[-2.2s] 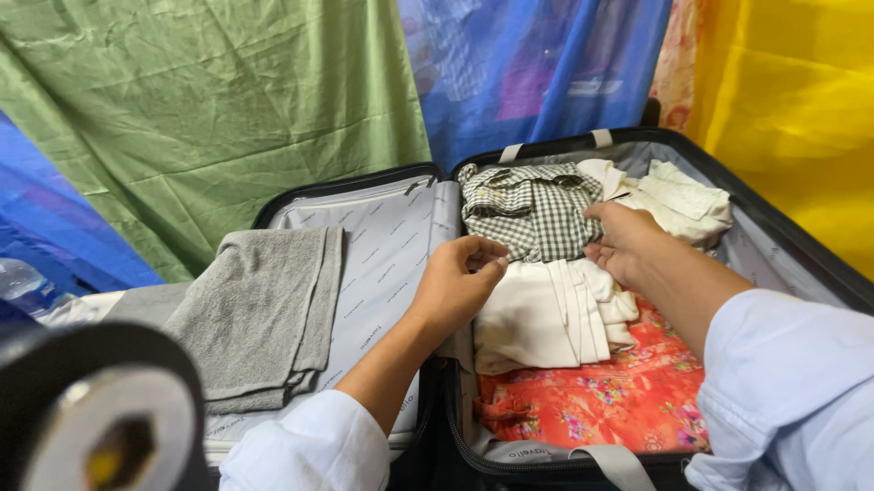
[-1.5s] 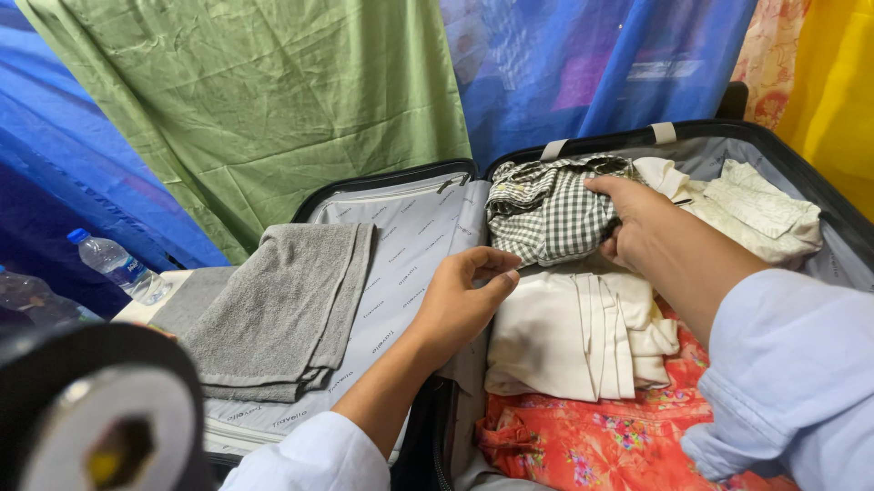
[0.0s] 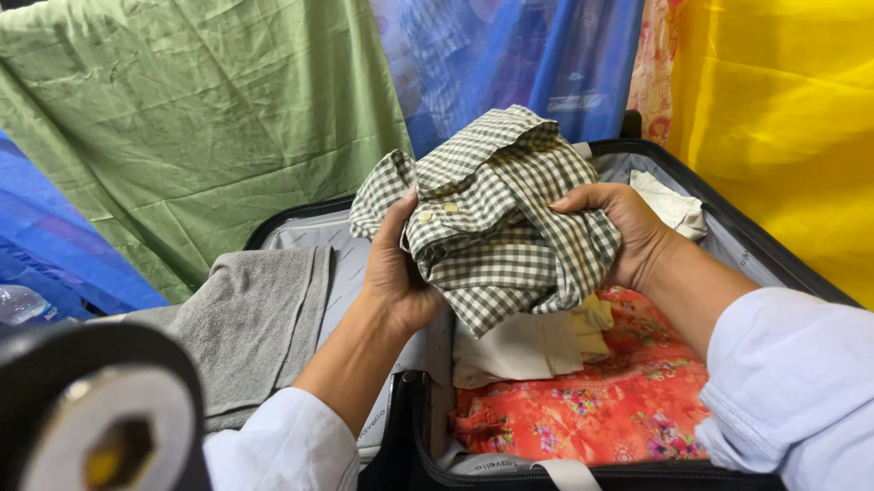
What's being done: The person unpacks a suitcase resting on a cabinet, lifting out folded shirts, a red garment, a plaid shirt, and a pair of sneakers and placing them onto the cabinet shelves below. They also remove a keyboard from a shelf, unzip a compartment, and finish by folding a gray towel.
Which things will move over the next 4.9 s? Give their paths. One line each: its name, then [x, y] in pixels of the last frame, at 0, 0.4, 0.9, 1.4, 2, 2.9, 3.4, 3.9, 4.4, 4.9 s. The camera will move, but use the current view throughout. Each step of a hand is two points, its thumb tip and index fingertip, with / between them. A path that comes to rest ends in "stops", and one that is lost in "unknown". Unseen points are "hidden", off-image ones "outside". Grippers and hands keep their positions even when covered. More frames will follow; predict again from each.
green and white checkered shirt: [492, 218] [418, 224] [374, 250] [369, 270] [347, 269] [392, 325] [395, 335] [341, 360] [127, 385] outside
folded white T-shirt: [530, 341] [530, 341] [536, 319] [557, 295] [668, 144] [367, 228] [344, 228] [257, 256] [112, 336] hidden
left hand: [414, 193]/[459, 196] [349, 226]/[388, 213] [319, 250]/[355, 235] [297, 270]/[334, 251] [307, 257]/[336, 237] [314, 224]/[386, 196] [350, 228]/[387, 201] [339, 223]/[382, 193] [368, 269]/[398, 241] [2, 423]/[335, 289]
right hand: [555, 201]/[518, 208] [551, 231]/[567, 250] [525, 279]/[587, 267] [550, 251]/[552, 247] [681, 111]/[688, 91] [435, 194]/[432, 187] [521, 148]/[507, 185] [498, 210]/[462, 182] [409, 241]/[459, 198] [464, 320]/[495, 246]

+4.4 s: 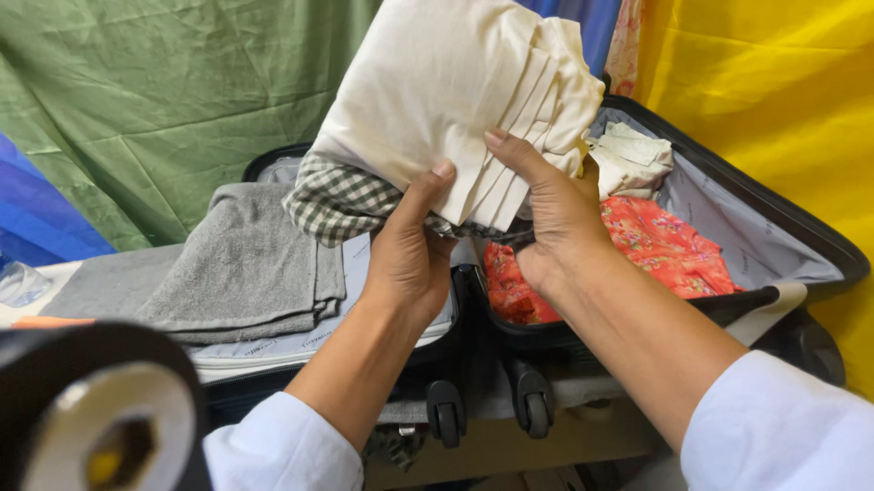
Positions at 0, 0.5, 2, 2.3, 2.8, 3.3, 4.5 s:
green and white checkered shirt: [358, 202] [395, 269] hidden hidden hidden outside outside
folded white T-shirt: [457, 109] [515, 145] outside outside outside outside outside
left hand: [441, 171]/[449, 156] [219, 247]/[432, 177] outside outside outside outside outside
right hand: [492, 139]/[515, 112] [568, 185]/[562, 144] outside outside outside outside outside

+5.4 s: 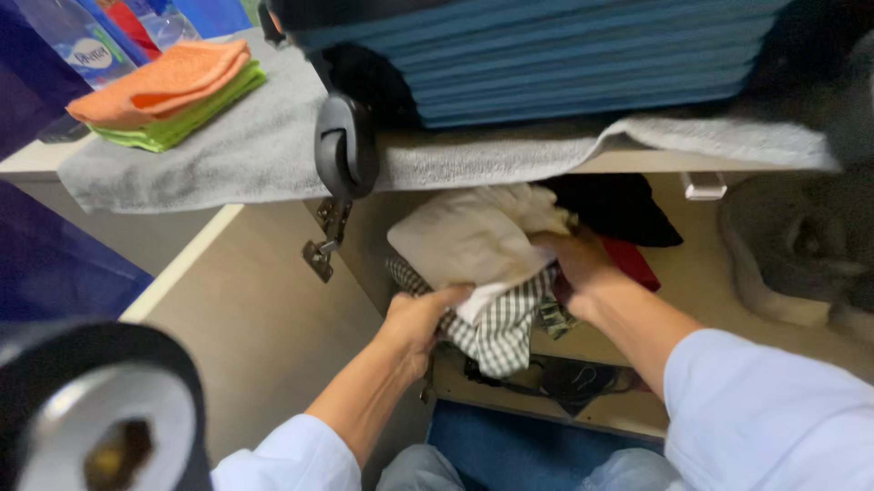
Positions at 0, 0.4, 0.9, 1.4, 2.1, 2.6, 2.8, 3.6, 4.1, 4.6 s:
green and white checkered shirt: [494, 321] [489, 226] [472, 249] stops
folded white T-shirt: [478, 239] [461, 201] hidden hidden hidden hidden hidden hidden hidden hidden
left hand: [468, 286]/[468, 281] [490, 252]/[460, 242] [536, 255]/[538, 254] [774, 117]/[768, 126] unknown
right hand: [531, 234]/[531, 218] [528, 209]/[539, 184] [538, 245]/[525, 239] [802, 117]/[755, 115] unknown

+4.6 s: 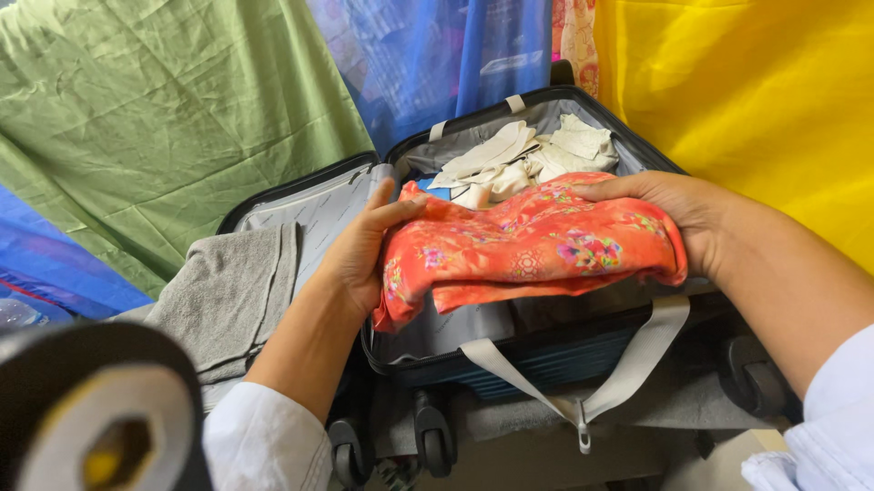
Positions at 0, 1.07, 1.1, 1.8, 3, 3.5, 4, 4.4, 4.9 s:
red floral garment: [526, 245] [366, 378] [356, 396] outside outside outside [340, 455] [381, 466] [381, 466]
left hand: [418, 201]/[408, 183] [116, 151]/[324, 115] [108, 165]/[324, 123] outside outside outside [321, 488]/[298, 430] [339, 489]/[347, 457] outside
right hand: [575, 190]/[545, 204] [362, 234]/[387, 204] [345, 252]/[370, 217] outside outside outside [362, 447]/[393, 407] [386, 462]/[393, 442] outside

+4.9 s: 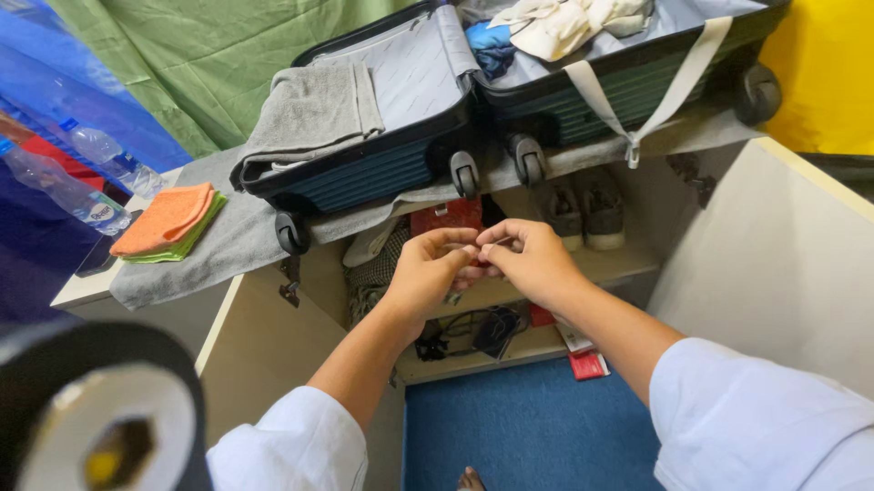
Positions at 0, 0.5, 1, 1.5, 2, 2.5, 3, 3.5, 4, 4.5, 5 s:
left hand: [471, 248]/[479, 236] [507, 199]/[519, 185] [476, 90]/[492, 80] [498, 39]/[515, 32] [524, 2]/[532, 0] [514, 28]/[504, 26] [514, 70]/[479, 37] [487, 74]/[481, 56] [491, 79]/[481, 56] [499, 75]/[517, 36] [498, 64]/[513, 44]
right hand: [486, 247]/[480, 244] [529, 196]/[522, 191] [503, 95]/[499, 93] [524, 43]/[521, 42] [545, 25]/[542, 26] [573, 50]/[560, 13] [576, 84]/[552, 32] [588, 55]/[556, 41] [591, 19]/outside [593, 37]/[606, 38] [616, 12]/[622, 13]

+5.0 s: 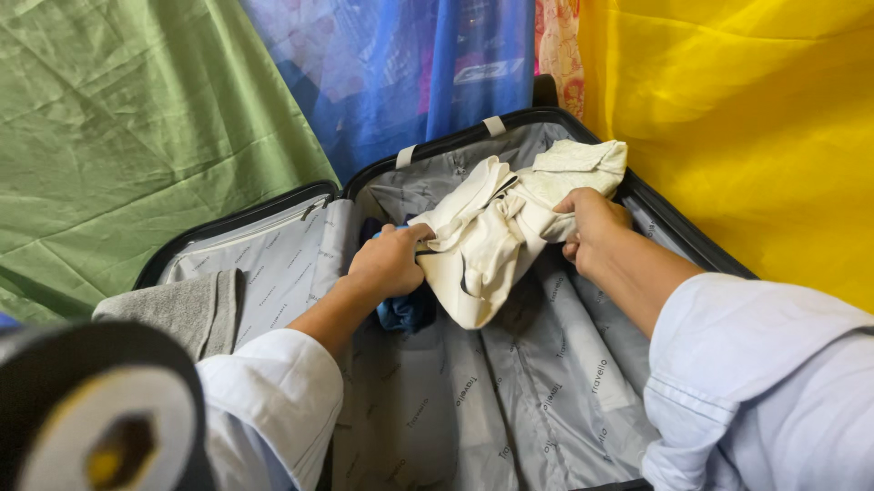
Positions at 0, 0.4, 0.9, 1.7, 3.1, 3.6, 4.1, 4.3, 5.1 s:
bundle of cream and blue clothes: [492, 232] [511, 272] [502, 271] [496, 277] [379, 265] [190, 480] outside outside hidden
left hand: [410, 267]/[432, 236] [433, 307]/[440, 277] [425, 263]/[414, 272] [448, 289]/[422, 282] [274, 242]/[319, 236] [51, 373]/[162, 329] outside outside outside
right hand: [559, 206]/[567, 207] [588, 239]/[590, 235] [549, 238]/[564, 226] [545, 246]/[545, 223] [490, 187]/[464, 175] [404, 328]/[399, 274] outside outside outside

